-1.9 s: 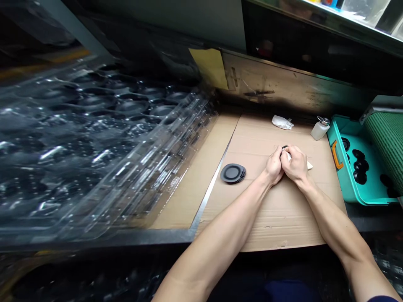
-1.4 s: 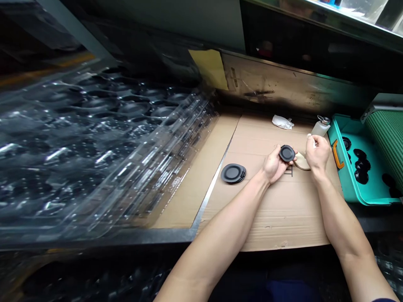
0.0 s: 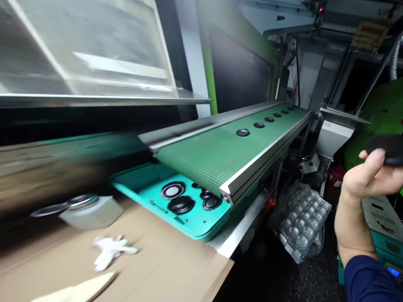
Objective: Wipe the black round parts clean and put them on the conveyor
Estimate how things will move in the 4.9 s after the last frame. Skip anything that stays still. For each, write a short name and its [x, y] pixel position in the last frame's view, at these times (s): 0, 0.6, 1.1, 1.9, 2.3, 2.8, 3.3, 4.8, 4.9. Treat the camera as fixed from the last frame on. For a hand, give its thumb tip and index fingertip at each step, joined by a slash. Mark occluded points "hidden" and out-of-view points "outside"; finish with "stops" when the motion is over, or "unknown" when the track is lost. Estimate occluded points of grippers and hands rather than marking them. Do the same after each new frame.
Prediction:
black round plastic part: [243, 133] [243, 133] [234, 131] outside outside outside outside outside outside
cream half-round sponge: [79, 290] [79, 290] [79, 290] [79, 290] outside outside outside outside outside
right hand: [377, 146]/[383, 142] [335, 131]/[331, 134] [239, 128]/[240, 124] outside outside outside outside outside outside

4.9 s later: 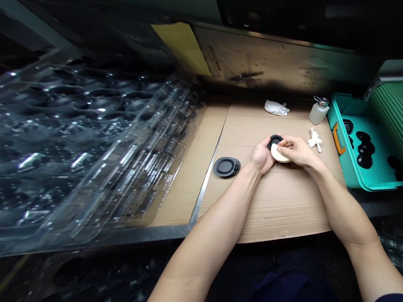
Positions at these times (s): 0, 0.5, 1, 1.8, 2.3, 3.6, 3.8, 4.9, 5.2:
black round plastic part: [275, 143] [271, 148] [271, 147] [265, 140] [265, 140] [271, 144] [272, 144] stops
cream half-round sponge: [280, 153] [274, 141] [275, 140] [288, 139] [288, 139] [290, 133] [278, 141] [293, 151] [293, 151]
small twisted white cloth: [315, 140] [315, 140] [315, 140] [315, 140] [315, 140] [315, 140] [315, 140] [310, 130] [306, 131]
left hand: [270, 134]/[281, 135] [268, 136]/[279, 134] [270, 136]/[281, 134] [253, 130]/[277, 131] [253, 131]/[276, 131] [263, 129]/[274, 130] [264, 132]/[279, 132] [266, 135]/[280, 131] [266, 133]/[288, 137]
right hand: [279, 148]/[279, 149] [278, 138]/[279, 131] [278, 140]/[282, 136] [290, 137]/[291, 135] [289, 136]/[291, 134] [291, 131]/[294, 128] [282, 135]/[283, 132] [306, 130]/[307, 128] [302, 130]/[301, 131]

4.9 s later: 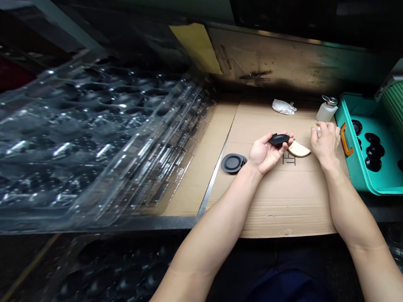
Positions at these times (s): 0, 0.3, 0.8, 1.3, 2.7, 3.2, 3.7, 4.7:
black round plastic part: [280, 139] [282, 141] [287, 150] [288, 153] [289, 155] [290, 157] [288, 154] [267, 165]
small twisted white cloth: [317, 130] [313, 131] [287, 141] [290, 143] [292, 144] [294, 146] [291, 143] [313, 135]
left hand: [273, 134]/[288, 130] [274, 132]/[295, 136] [281, 129]/[294, 146] [285, 136]/[294, 152] [290, 138]/[295, 153] [292, 139]/[297, 154] [287, 138]/[295, 152] [275, 158]/[269, 152]
right hand: [313, 129]/[315, 128] [310, 129]/[308, 130] [291, 143]/[287, 144] [292, 146]/[291, 149] [294, 147]/[292, 149] [295, 150]/[294, 153] [294, 146]/[291, 148] [309, 133]/[309, 124]

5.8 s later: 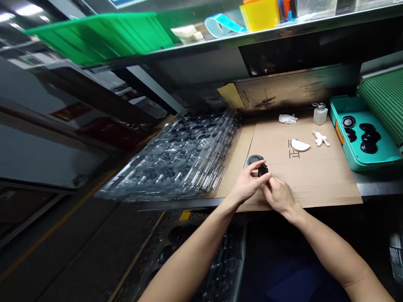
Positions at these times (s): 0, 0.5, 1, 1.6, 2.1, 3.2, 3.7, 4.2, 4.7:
black round plastic part: [263, 171] [258, 161] [258, 170] [263, 170] hidden hidden hidden hidden hidden
black round plastic part: [254, 160] [258, 164] [257, 174] [264, 174] hidden hidden hidden hidden hidden
orange air blow gun: hidden hidden outside outside outside [326, 246] [320, 249] [316, 250] [315, 257]
left hand: [271, 174]/[265, 160] [257, 171]/[263, 157] [264, 175]/[266, 169] [266, 178]/[270, 167] [296, 226]/[299, 223] [306, 224]/[302, 213] [295, 209]/[294, 209] unknown
right hand: [264, 185]/[264, 186] [316, 256]/[311, 262] [397, 207]/outside outside [394, 244]/[391, 237] [324, 252]/[332, 261] [320, 254]/[327, 261] [315, 254]/[322, 260] [318, 264]/[324, 269]

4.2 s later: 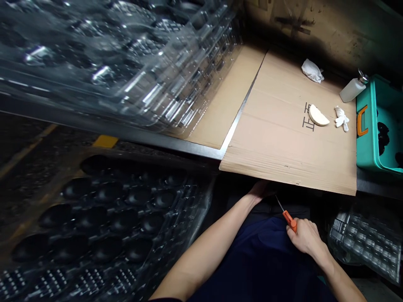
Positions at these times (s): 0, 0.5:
right hand: [290, 224]/[293, 229] [291, 233]/[293, 236]

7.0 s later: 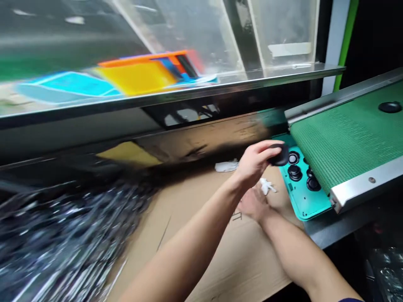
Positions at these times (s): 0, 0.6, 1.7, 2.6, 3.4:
black round plastic part: [279, 154] [213, 203] [214, 201] [211, 200] [214, 206]
cream half-round sponge: hidden [219, 199] [219, 190] [216, 204] [215, 200]
left hand: [279, 150]/[278, 145] [208, 194]/[216, 191] [209, 192]/[215, 189] [205, 193]/[217, 188] [208, 194]/[218, 192]
right hand: [234, 199]/[237, 192] [219, 205]/[217, 194] [216, 205]/[217, 193] [213, 200]/[218, 197] [216, 198]/[222, 191]

